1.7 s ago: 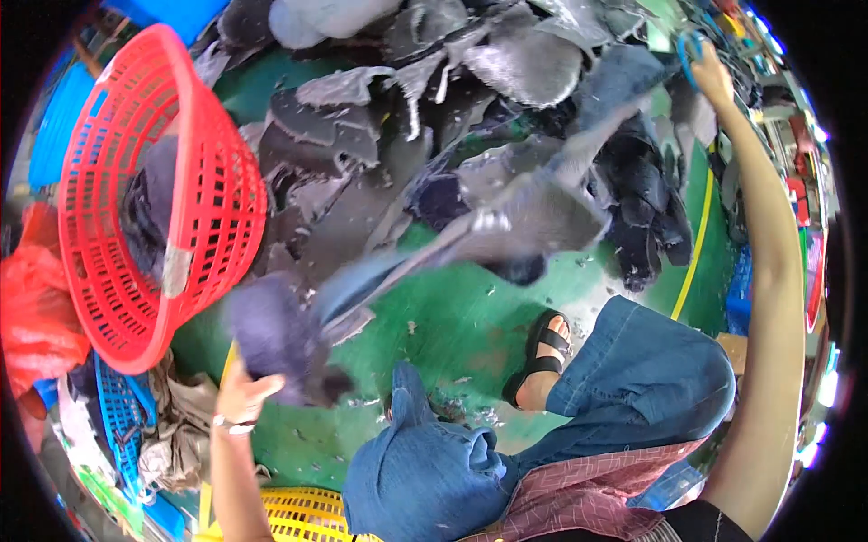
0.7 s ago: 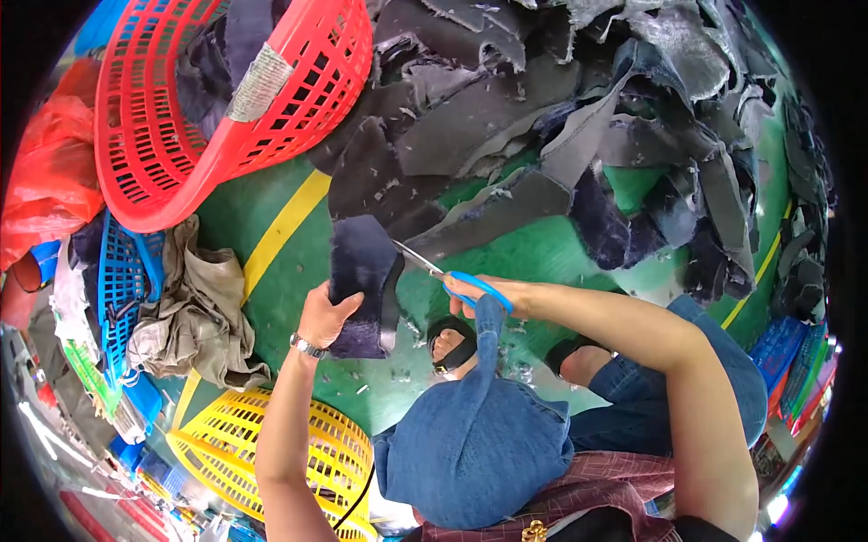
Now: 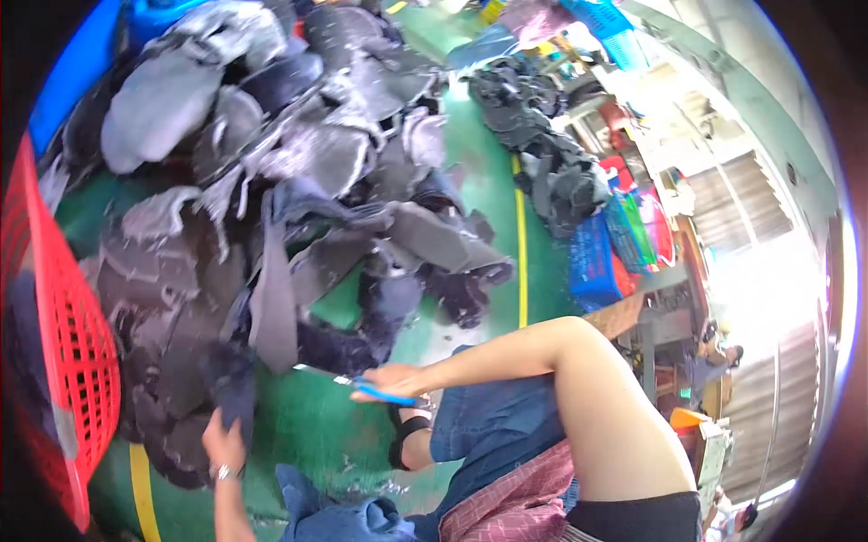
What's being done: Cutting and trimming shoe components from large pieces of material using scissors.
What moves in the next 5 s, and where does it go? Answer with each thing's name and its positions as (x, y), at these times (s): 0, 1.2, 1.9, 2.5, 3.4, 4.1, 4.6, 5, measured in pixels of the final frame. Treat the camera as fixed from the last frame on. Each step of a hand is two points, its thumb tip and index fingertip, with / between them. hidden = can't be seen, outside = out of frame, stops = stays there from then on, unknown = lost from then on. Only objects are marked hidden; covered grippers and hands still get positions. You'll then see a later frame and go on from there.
blue-handled scissors: (359, 388) (283, 419) (389, 367) (381, 357) (309, 415) (316, 420) (371, 419) (432, 370)
stack of navy plush pieces: (231, 386) (175, 471) (292, 334) (294, 372) (217, 446) (219, 450) (239, 436) (316, 347)
long strip of linked plush pieces: (275, 285) (273, 350) (354, 252) (351, 251) (361, 303) (324, 332) (340, 321) (395, 282)
left hand: (240, 415)/(230, 398) (211, 496)/(193, 483) (298, 387)/(287, 361) (273, 374)/(263, 357) (204, 462)/(199, 430) (208, 460)/(204, 430) (238, 455)/(234, 418) (305, 346)/(298, 332)
right hand: (362, 396)/(377, 384) (276, 418)/(300, 442) (379, 365)/(400, 387) (367, 356)/(384, 380) (302, 416)/(324, 441) (316, 422)/(334, 446) (366, 423)/(394, 436) (424, 377)/(440, 394)

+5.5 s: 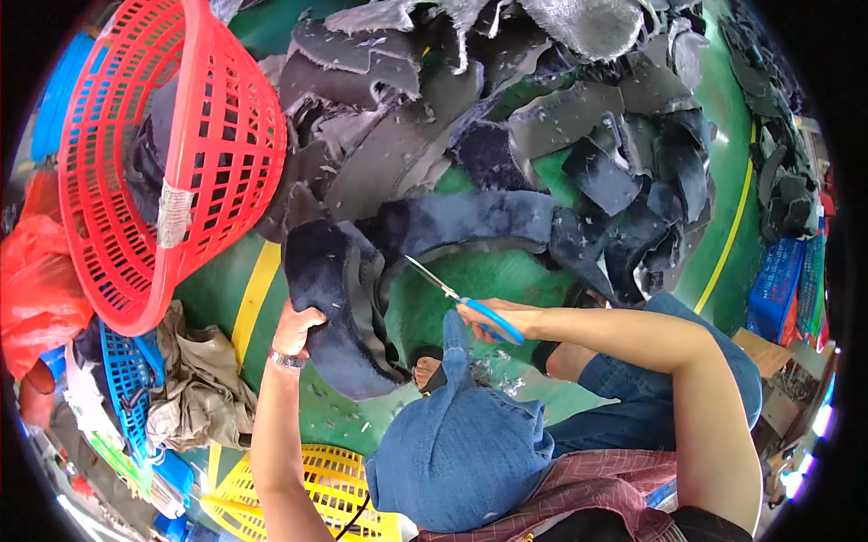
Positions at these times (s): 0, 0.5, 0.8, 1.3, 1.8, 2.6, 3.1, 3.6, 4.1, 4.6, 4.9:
blue-handled scissors: (465, 301) (452, 310) (460, 307) (600, 313) (416, 314) (534, 297) (577, 265) (475, 304) (483, 269) (576, 262) (619, 266)
stack of navy plush pieces: (336, 309) (338, 322) (330, 313) (444, 234) (302, 318) (412, 173) (438, 195) (351, 319) (186, 352) (149, 150) (149, 150)
long strip of linked plush pieces: (495, 220) (488, 227) (492, 223) (559, 250) (499, 237) (589, 215) (570, 218) (515, 228) (615, 176) stops
left hand: (323, 316)/(330, 282) (326, 341)/(335, 308) (328, 349)/(341, 302) (438, 238)/(437, 222) (278, 345)/(279, 319) (448, 217)/(462, 189) (423, 229)/(423, 191) (333, 328)/(341, 318) (192, 445)/(189, 392) (400, 220)/(411, 177) (472, 196)/(483, 176)
right hand: (459, 307)/(468, 328) (444, 312)/(458, 339) (455, 316)/(475, 334) (590, 323)/(597, 337) (406, 324)/(424, 344) (525, 300)/(535, 321) (570, 270)/(569, 285) (471, 309)/(480, 333) (480, 270)/(482, 302) (566, 265)/(561, 286) (605, 269)/(598, 285)

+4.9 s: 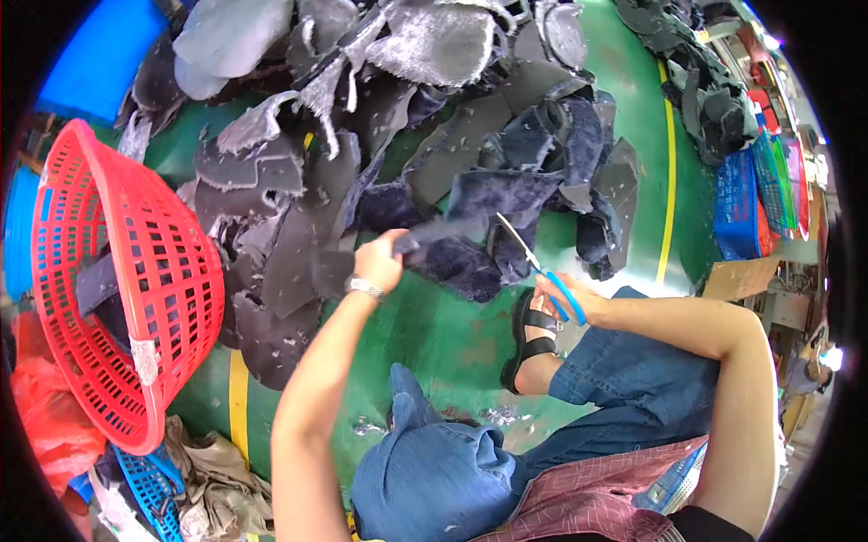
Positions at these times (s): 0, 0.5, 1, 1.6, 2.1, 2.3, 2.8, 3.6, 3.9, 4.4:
blue-handled scissors: (545, 274) (386, 388) (379, 390) (483, 307) (434, 335) (400, 338) (523, 303) (407, 341) (365, 373) (489, 323)
stack of navy plush pieces: (407, 244) (273, 409) (270, 420) (369, 321) (344, 362) (329, 376) (385, 264) (300, 389) (306, 403) (315, 332)
long strip of linked plush pieces: (505, 192) (374, 283) (395, 281) (471, 235) (449, 244) (435, 261) (513, 187) (406, 315) (377, 333) hidden
left hand: (387, 259)/(391, 237) (274, 418)/(271, 412) (276, 433)/(275, 416) (374, 323)/(360, 311) (343, 375)/(333, 355) (332, 392)/(322, 373) (411, 285)/(413, 254) (294, 405)/(288, 388) (302, 421)/(298, 405) (335, 368)/(324, 343)
right hand: (529, 284)/(532, 299) (383, 398)/(407, 407) (375, 397)/(404, 407) (475, 316)/(493, 330) (430, 339)/(449, 359) (394, 341)/(421, 361) (515, 313)/(521, 329) (402, 348)/(425, 365) (356, 382)/(387, 396) (457, 326)/(479, 337)

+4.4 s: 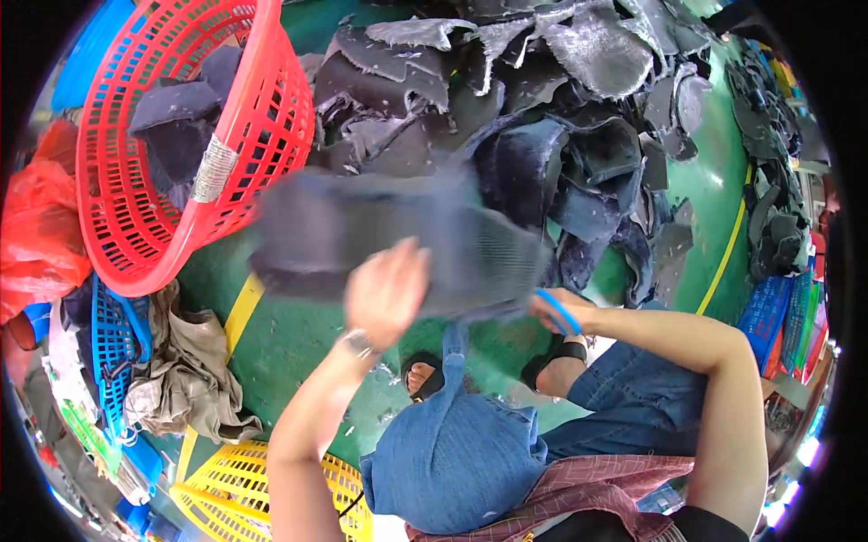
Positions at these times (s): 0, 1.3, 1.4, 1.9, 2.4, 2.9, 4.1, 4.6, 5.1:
blue-handled scissors: (553, 308) (444, 292) (437, 290) (416, 285) (462, 305) (539, 272) (575, 315) (473, 327) (443, 317)
stack of navy plush pieces: (393, 244) (336, 342) (330, 343) (320, 359) (122, 229) (165, 181) stops
stack of navy plush pieces: hidden (441, 187) (441, 187) (441, 187) (441, 187) (451, 229) (456, 267) (336, 328) (332, 338)
long strip of linked plush pieces: hidden (559, 166) (559, 166) (559, 166) (559, 166) (562, 177) (571, 226) (475, 246) (489, 244)
left hand: (407, 284)/(413, 254) (306, 362)/(331, 367) (305, 363)/(329, 370) (291, 385)/(302, 375) (35, 279)/(34, 267) (445, 225)/(428, 205) (487, 235)/(484, 223) (336, 342)/(335, 316) (336, 360)/(331, 334)
right hand: (528, 297)/(536, 318) (441, 288)/(442, 324) (435, 289)/(442, 323) (409, 288)/(420, 317) (453, 313)/(462, 333) (535, 275)/(530, 300) (569, 323)/(577, 343) (472, 329)/(481, 352) (439, 314)/(444, 349)

